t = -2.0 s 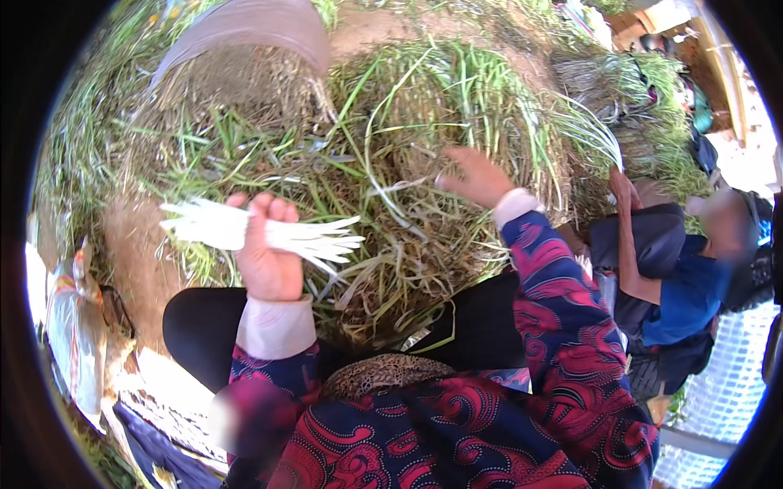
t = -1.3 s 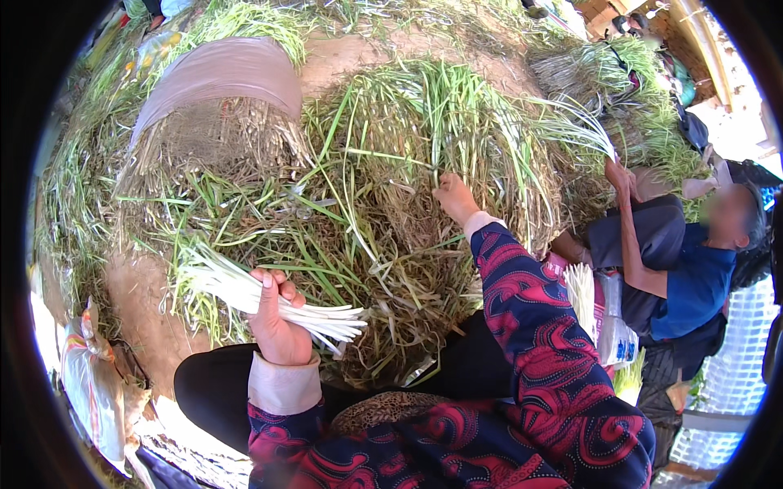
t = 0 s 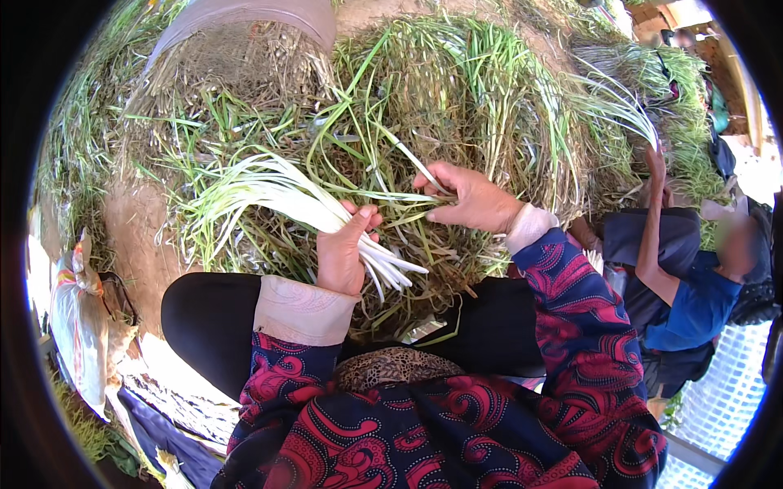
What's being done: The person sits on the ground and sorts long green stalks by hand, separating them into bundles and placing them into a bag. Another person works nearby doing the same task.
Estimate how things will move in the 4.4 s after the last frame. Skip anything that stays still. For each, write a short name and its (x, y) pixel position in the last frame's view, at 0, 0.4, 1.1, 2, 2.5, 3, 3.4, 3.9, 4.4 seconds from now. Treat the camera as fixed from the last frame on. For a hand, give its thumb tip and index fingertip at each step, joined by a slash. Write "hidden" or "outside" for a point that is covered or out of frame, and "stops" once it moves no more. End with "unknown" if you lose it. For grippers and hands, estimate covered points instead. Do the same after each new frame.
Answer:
bundle of peeled white stalks: (316, 210) (319, 213) (224, 247) (272, 243) (259, 230) (297, 226) (311, 212) (299, 229) (288, 252)
long green stalk: (389, 137) (383, 156) (320, 188) (339, 66) (269, 220) hidden hidden hidden hidden
long green stalk: hidden hidden hidden hidden hidden (487, 74) (387, 88) (331, 190) (314, 208)
left hand: (365, 209)/(355, 209) (367, 208)/(357, 209) (219, 214)/(220, 224) (282, 211)/(278, 212) (236, 203)/(228, 179) (341, 212)/(337, 213) (357, 200)/(343, 205) (357, 225)/(343, 223) (340, 235)/(320, 238)
right hand: (429, 217)/(418, 191) (415, 208)/(415, 202) (542, 170)/(549, 169) (465, 164)/(453, 179) (425, 201)/(419, 200) (491, 102)/(488, 98) (422, 115)/(412, 126) (390, 243)/(385, 236) (404, 183)/(410, 188)

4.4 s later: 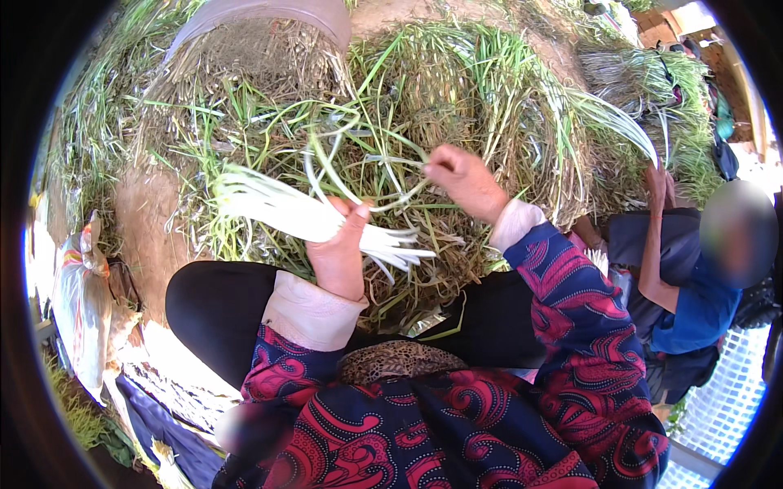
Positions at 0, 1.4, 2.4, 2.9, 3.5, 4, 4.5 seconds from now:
bundle of peeled white stalks: (316, 221) (270, 206) (274, 205) (273, 206) (312, 208) (279, 210) (299, 209)
long green stalk: (343, 186) (268, 175) (275, 173) (335, 150) (314, 192) (284, 200) (341, 173)
left hand: (366, 210)/(348, 210) (259, 174)/(251, 180) (268, 174)/(261, 175) (268, 177)/(268, 177) (331, 185)/(325, 191) (265, 181)/(268, 184) (300, 179)/(300, 180)
right hand: (427, 171)/(432, 177) (440, 195)/(430, 150) (401, 214)/(378, 174) (414, 191)/(406, 190) (399, 216)/(407, 213) (489, 177)/(476, 165) (414, 192)/(416, 205)

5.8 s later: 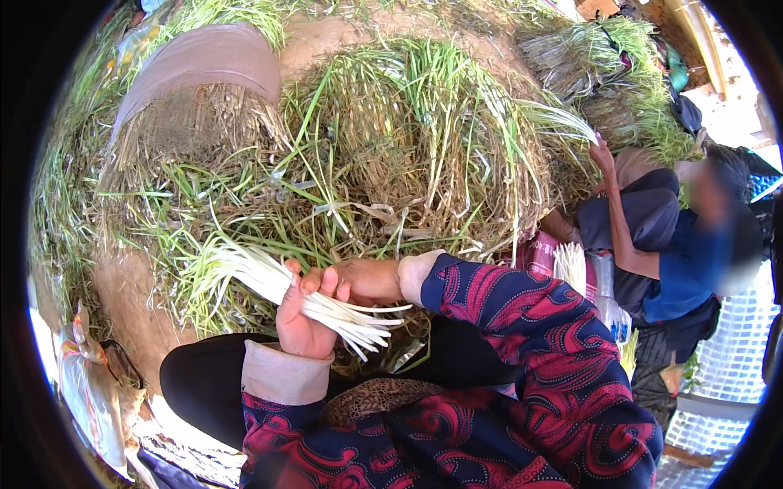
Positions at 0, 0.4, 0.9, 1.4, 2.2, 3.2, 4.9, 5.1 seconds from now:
bundle of peeled white stalks: (291, 293) (282, 276) (264, 279) (258, 286) (274, 286) (243, 277) (232, 288) (209, 291)
clump of unpeeled green stalks: (434, 128) (434, 128) (404, 115) (427, 102) (351, 144) stops
long green stalk: hidden hidden hidden hidden (436, 96) (293, 246) (265, 260) (258, 249)
left hand: (289, 280)/(294, 268) (307, 261)/(297, 256) (277, 263)/(279, 261) (273, 267)/(268, 266) (287, 263)/(279, 265) (272, 249)/(264, 257) (251, 261)/(242, 267) (222, 262)/(212, 270)
right hand: (323, 278)/(318, 294) (435, 113)/(435, 127) (408, 136)/(418, 130) (487, 114)/(489, 105) (455, 136)/(451, 134) (480, 173)/(487, 172) (340, 239)/(335, 233) (446, 185)/(449, 189)

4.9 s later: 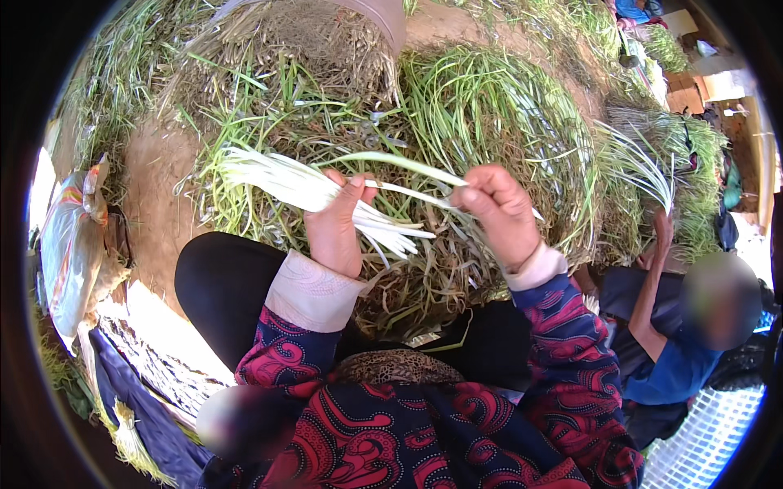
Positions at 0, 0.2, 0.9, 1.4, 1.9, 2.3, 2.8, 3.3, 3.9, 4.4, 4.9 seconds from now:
bundle of peeled white stalks: (321, 196) (292, 189) (293, 185) (318, 193) (359, 192) (357, 190) (257, 194) (293, 192) (339, 207) (314, 211) (363, 211)
long green stalk: (377, 183) (358, 174) (322, 168) (354, 149) (359, 170) (353, 164) (226, 138) (315, 156) (324, 160) hidden hidden
long green stalk: hidden hidden hidden hidden hidden hidden hidden hidden hidden (453, 178) (493, 148)
left hand: (356, 179)/(342, 180) (323, 166)/(306, 170) (319, 166)/(303, 164) (359, 185)/(342, 179) (423, 233)/(410, 223) (409, 225)/(399, 210) (227, 164)/(227, 147) (309, 160)/(297, 161) (344, 180)/(350, 176) (315, 177)/(321, 181) (391, 191)/(385, 197)
right hand: (462, 196)/(462, 189) (537, 198)/(537, 202) (569, 204)/(576, 194) (389, 193)/(391, 180) (438, 151)/(446, 154) (553, 107)/(554, 117) (569, 158)/(568, 170) (439, 233)/(432, 238) (415, 272)/(416, 264) (482, 207)/(486, 206) (521, 194)/(514, 185)

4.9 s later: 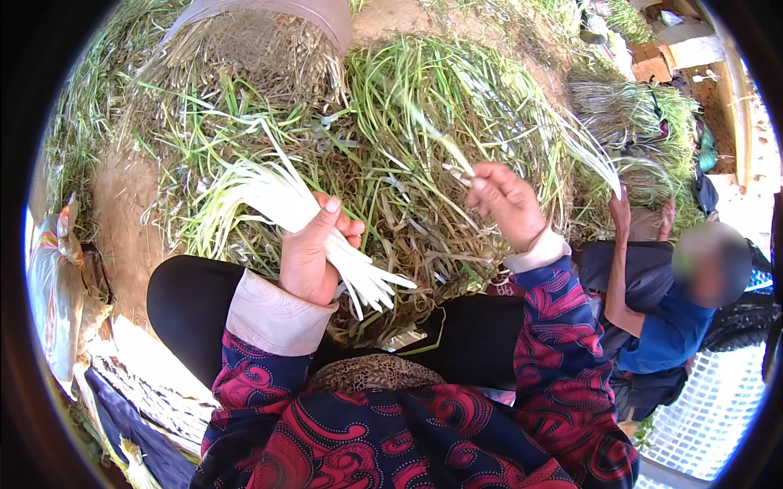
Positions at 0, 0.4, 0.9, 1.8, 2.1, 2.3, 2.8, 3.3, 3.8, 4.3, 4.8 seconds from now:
bundle of peeled white stalks: (306, 222) (302, 212) (303, 210) (285, 202) (260, 198) (280, 202) (304, 213) (266, 210) (288, 213) (274, 218) (260, 213)
long green stalk: (440, 137) (337, 185) (337, 184) (325, 196) (306, 187) (320, 194) (327, 189) (283, 183) (302, 189) (288, 196) (280, 189)
left hand: (332, 199)/(328, 205) (339, 199)/(329, 201) (353, 206)/(338, 194) (322, 194)/(309, 187) (292, 177)/(277, 175) (310, 186)/(297, 180) (346, 214)/(330, 205) (286, 182)/(272, 187) (320, 197)/(308, 198) (306, 198)/(296, 201) (271, 191)/(262, 194)
right hand: (476, 182)/(467, 174) (422, 236)/(416, 221) (387, 207)/(388, 203) (385, 276)/(388, 267) (469, 277)/(465, 265) (424, 237)/(412, 217) (378, 238)/(382, 234) (628, 150)/(625, 166) (376, 216)/(383, 195) (392, 182)/(394, 178) (605, 163)/(600, 161)

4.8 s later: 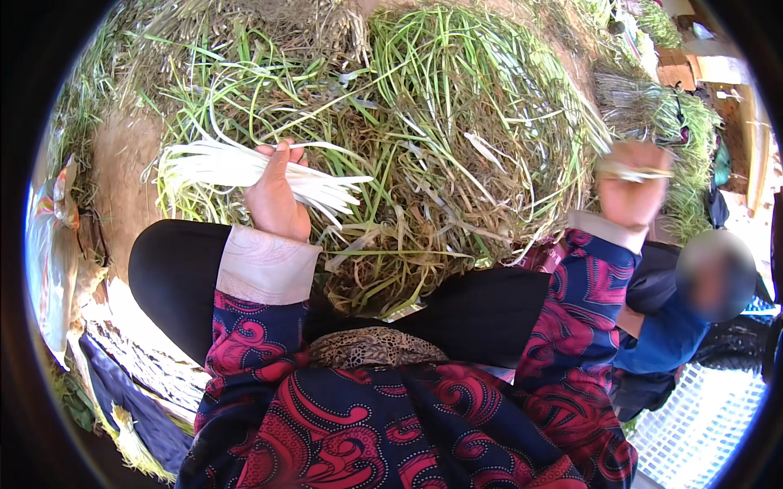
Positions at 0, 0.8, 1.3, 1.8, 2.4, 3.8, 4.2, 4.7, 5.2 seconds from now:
bundle of peeled white stalks: (263, 171) (299, 184) (309, 186) (306, 172) (332, 160) (319, 180) (283, 170) (297, 175) (253, 175)
long green stalk: (288, 145) (328, 138) (313, 152) hidden hidden hidden hidden hidden hidden
long green stalk: hidden hidden (445, 97) (438, 102) (388, 151) (349, 143) (329, 158) (320, 160) (304, 142)
left hand: (277, 147)/(267, 151) (330, 165)/(318, 165) (332, 169)/(336, 166) (341, 158)/(331, 160) (370, 156)/(366, 157) (358, 174)/(353, 159) (312, 151)/(310, 148) (327, 162)/(329, 161) (256, 144)/(255, 142)
right hand: (635, 154)/(631, 151) (397, 193)/(402, 196) (446, 155)/(453, 148) (500, 146)/(501, 133) (439, 223)/(444, 217) (377, 164)/(372, 148) (498, 153)/(500, 153) (391, 197)/(363, 186) (522, 173)/(523, 168)

